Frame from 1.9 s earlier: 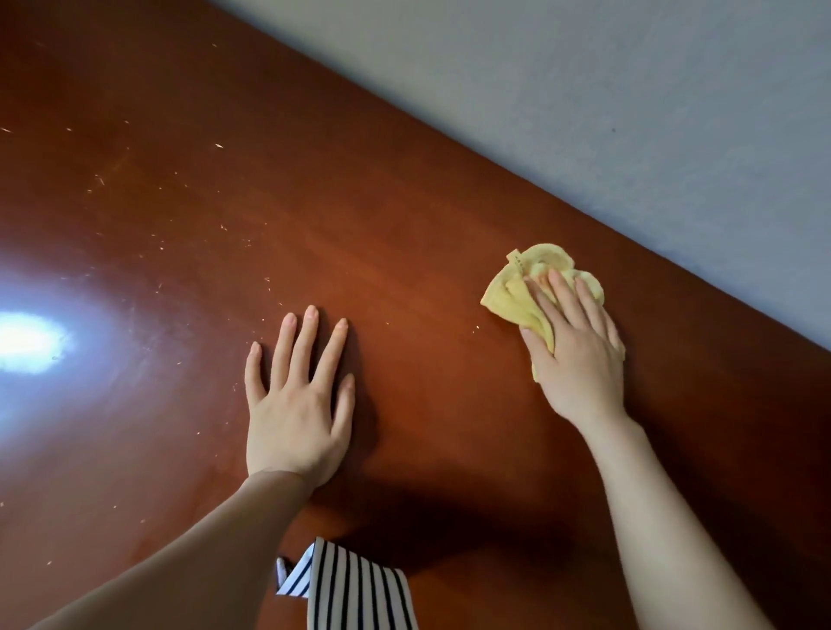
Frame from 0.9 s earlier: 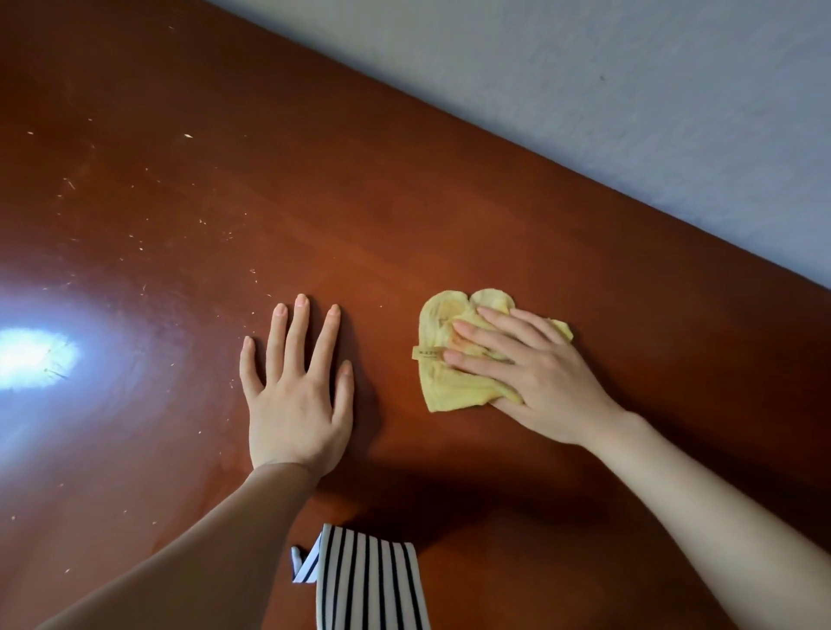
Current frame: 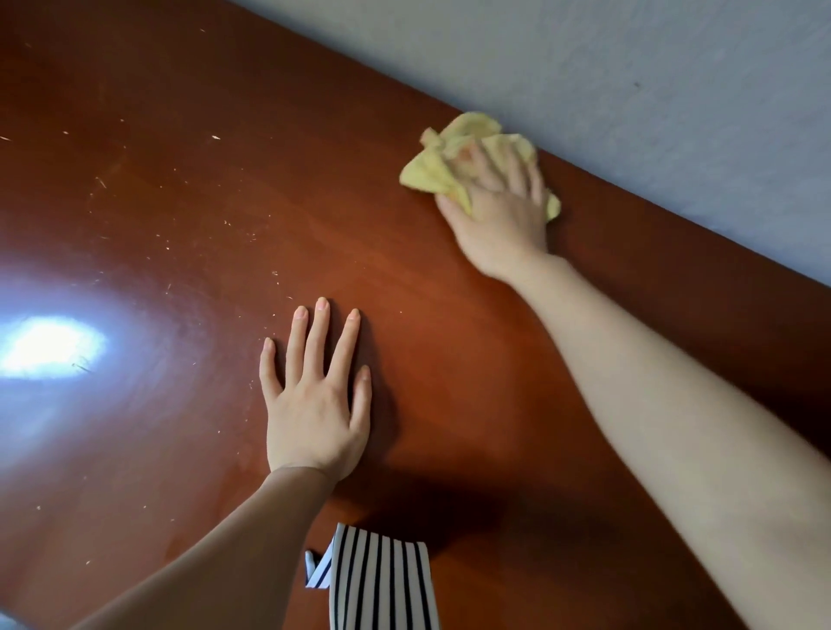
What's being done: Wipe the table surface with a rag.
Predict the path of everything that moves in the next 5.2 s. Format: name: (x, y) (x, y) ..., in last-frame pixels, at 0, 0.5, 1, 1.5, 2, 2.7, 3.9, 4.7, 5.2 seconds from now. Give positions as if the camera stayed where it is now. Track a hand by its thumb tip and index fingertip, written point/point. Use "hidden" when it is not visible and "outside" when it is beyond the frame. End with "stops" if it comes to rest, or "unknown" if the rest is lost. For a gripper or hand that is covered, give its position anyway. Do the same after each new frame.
yellow cleaning rag: (470, 164) (466, 394) (645, 247) (506, 233) (431, 467) (353, 219) outside (35, 592) (103, 558)
left hand: (359, 365)/(351, 310) (350, 363)/(347, 309) (352, 366)/(349, 312) (354, 362)/(352, 309) (364, 364)/(350, 307) (266, 428)/(284, 381) outside outside outside
right hand: (438, 195)/(440, 158) (456, 449)/(432, 394) (622, 276)/(630, 238) (472, 266)/(479, 220) (423, 533)/(391, 472) (339, 250)/(339, 200) outside outside (126, 607)/(53, 573)

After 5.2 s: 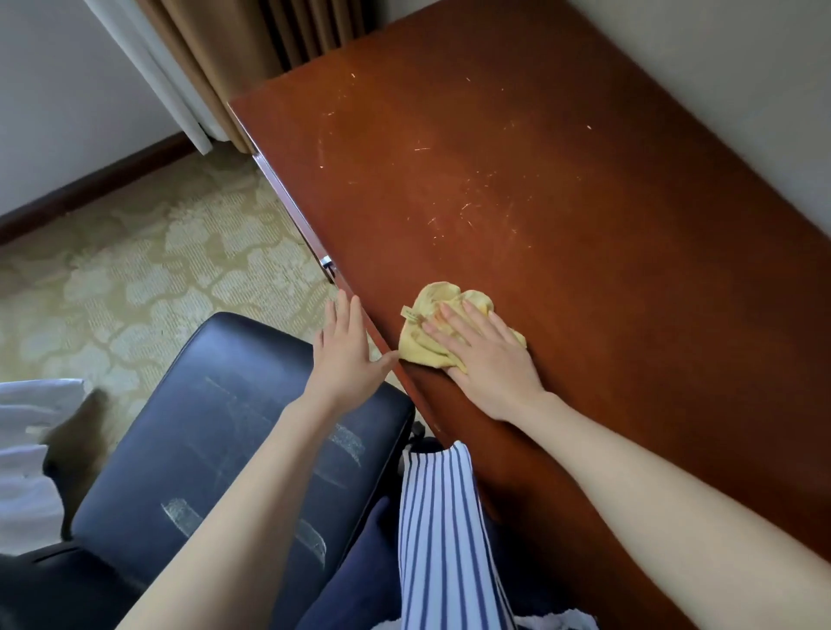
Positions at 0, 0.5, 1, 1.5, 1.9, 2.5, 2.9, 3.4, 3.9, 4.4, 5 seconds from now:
yellow cleaning rag: (451, 325) (544, 400) (562, 232) (484, 268) (466, 399) (583, 283) (528, 214) (438, 309) (522, 455) (624, 321) (499, 201)
left hand: (395, 345)/(351, 286) (425, 366)/(362, 288) (427, 370)/(361, 290) (426, 368)/(364, 287) (424, 365)/(363, 288) (426, 367)/(364, 288) (426, 370)/(365, 287) (404, 381)/(367, 288) (385, 360)/(366, 293) (419, 372)/(366, 291) (420, 372)/(368, 287)
right hand: (441, 361)/(424, 317) (543, 437)/(535, 387) (548, 251)/(551, 215) (459, 297)/(455, 259) (460, 437)/(439, 399) (576, 309)/(572, 270) (497, 230)/(508, 203) (415, 342)/(408, 309) (508, 489)/(497, 444) (601, 339)/(616, 310) (471, 216)/(474, 193)

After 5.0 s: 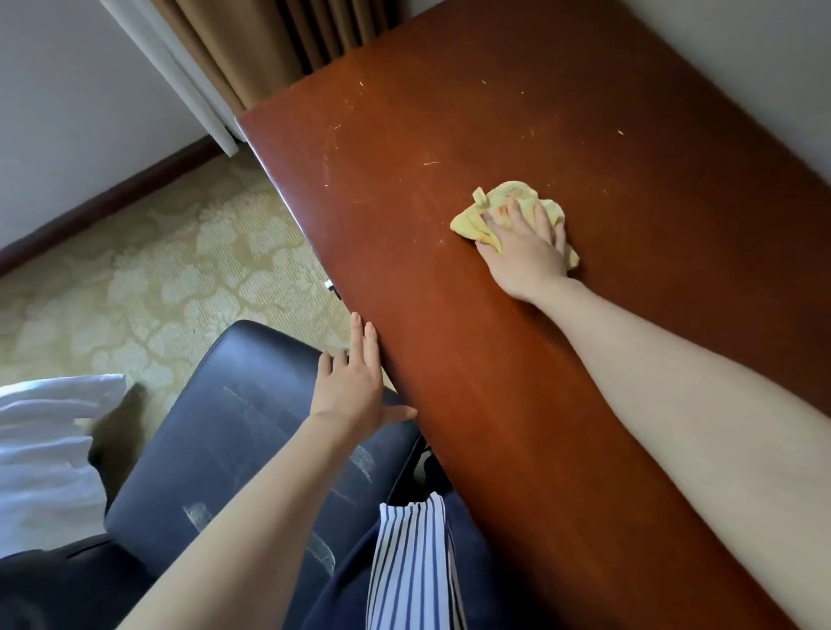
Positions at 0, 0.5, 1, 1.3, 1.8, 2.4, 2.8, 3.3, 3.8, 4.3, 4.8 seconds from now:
yellow cleaning rag: (509, 218) (434, 349) (490, 393) (504, 377) (532, 360) (471, 358) (546, 229) (528, 390) (521, 363) (519, 360) (470, 347)
left hand: (419, 406)/(366, 316) (409, 393)/(362, 319) (445, 334)/(441, 367) (473, 327)/(483, 353) (536, 315)/(540, 321) (546, 266)/(547, 267) (475, 41)/(491, 56) (453, 399)/(413, 410) (453, 315)/(447, 300) (437, 367)/(419, 354) (417, 348)/(420, 335)
right hand: (477, 236)/(482, 209) (416, 373)/(410, 341) (523, 343)/(476, 347) (567, 358)/(542, 343) (592, 347)/(590, 336) (519, 346)/(543, 345) (726, 219)/(724, 198) (627, 481)/(623, 478) (612, 368)/(627, 333) (606, 405)/(630, 389) (442, 376)/(422, 348)

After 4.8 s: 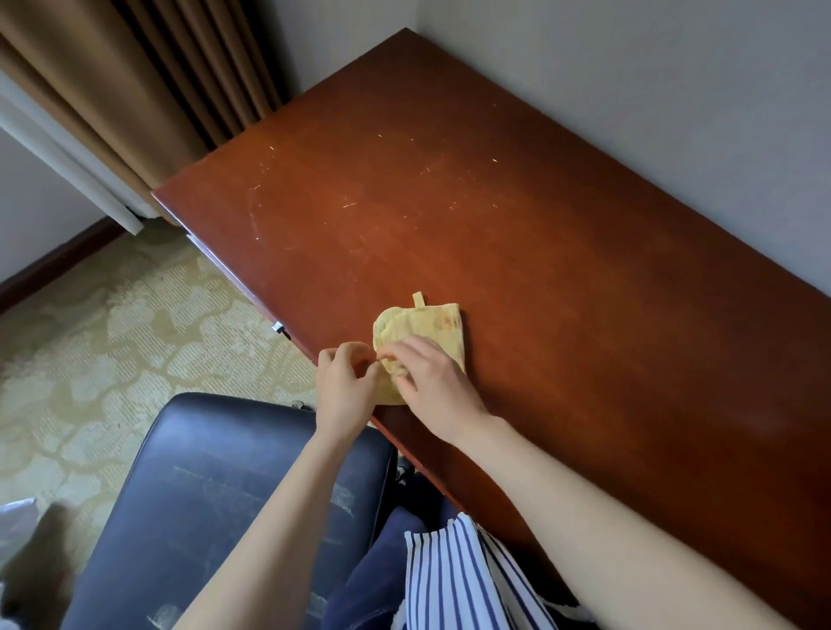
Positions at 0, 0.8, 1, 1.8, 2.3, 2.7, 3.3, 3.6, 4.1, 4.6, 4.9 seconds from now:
yellow cleaning rag: (419, 348) (391, 282) (372, 242) (390, 385) (478, 345) (546, 249) (454, 195) (469, 251) (561, 217) (526, 149) (479, 175)
left hand: (373, 362)/(373, 350) (358, 379)/(272, 309) (351, 385)/(272, 304) (304, 367)/(273, 307) (376, 301)/(351, 273) (408, 257)/(384, 232) (407, 254)/(376, 234) (409, 253)/(379, 234) (411, 254)/(385, 235) stops
right hand: (401, 377)/(379, 357) (359, 319)/(343, 279) (331, 261)/(339, 218) (366, 445)/(358, 381) (448, 374)/(461, 328) (514, 259)/(531, 231) (429, 217)/(427, 186) (452, 279)/(440, 248) (539, 243)/(537, 204) (498, 154)/(507, 131) (456, 191)/(453, 161)

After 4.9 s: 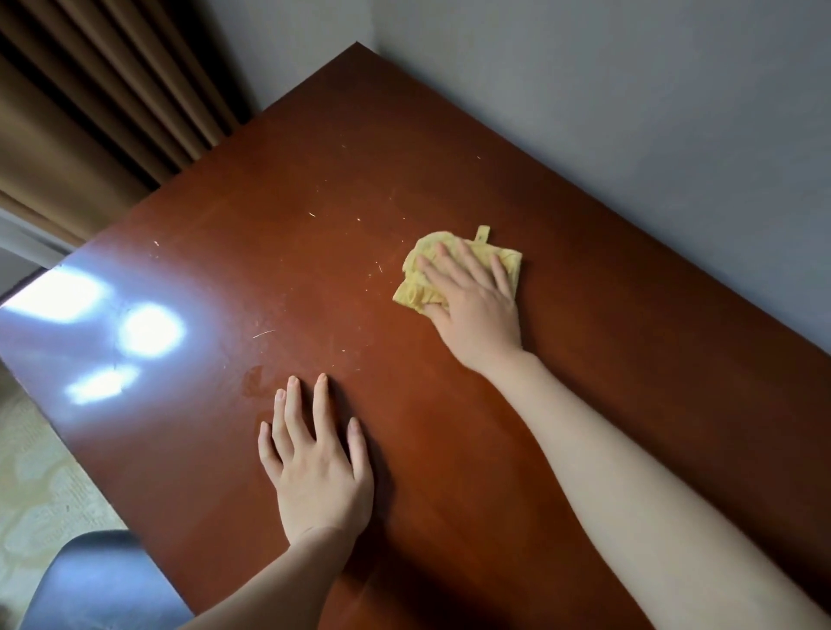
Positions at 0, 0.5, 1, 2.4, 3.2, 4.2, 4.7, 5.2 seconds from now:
yellow cleaning rag: (457, 273) (592, 347) (673, 283) (678, 341) (511, 240) (539, 250) (433, 187) (418, 355)
right hand: (422, 298)/(418, 252) (554, 378)/(556, 325) (637, 265)/(658, 240) (634, 345)/(654, 306) (470, 252)/(479, 213) (517, 273)/(504, 227) (396, 208)/(394, 173) (408, 398)/(372, 357)

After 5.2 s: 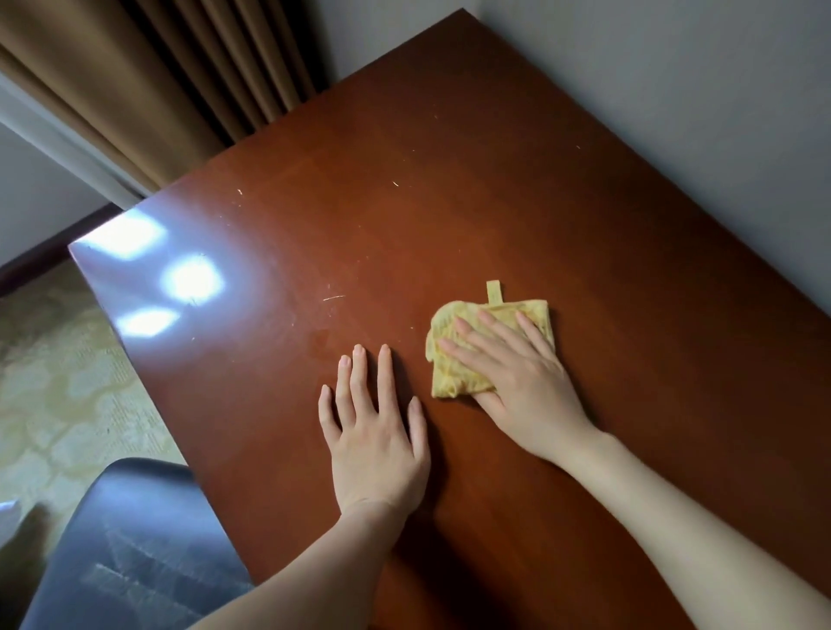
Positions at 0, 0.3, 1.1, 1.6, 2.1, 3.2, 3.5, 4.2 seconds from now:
yellow cleaning rag: (487, 346) (572, 345) (527, 203) (472, 329) (413, 511) (341, 242) (285, 355) (369, 559)
left hand: (409, 395)/(379, 349) (410, 395)/(381, 350) (411, 392)/(378, 343) (419, 404)/(378, 346) (274, 425)/(277, 382) (198, 401)/(143, 383) (196, 402)/(144, 383) (204, 397)/(144, 387)
right hand: (469, 388)/(440, 339) (555, 383)/(529, 329) (484, 217)/(486, 178) (434, 361)/(422, 309) (399, 575)/(350, 523) (304, 268)/(301, 226) (256, 397)/(235, 344) (362, 613)/(310, 564)

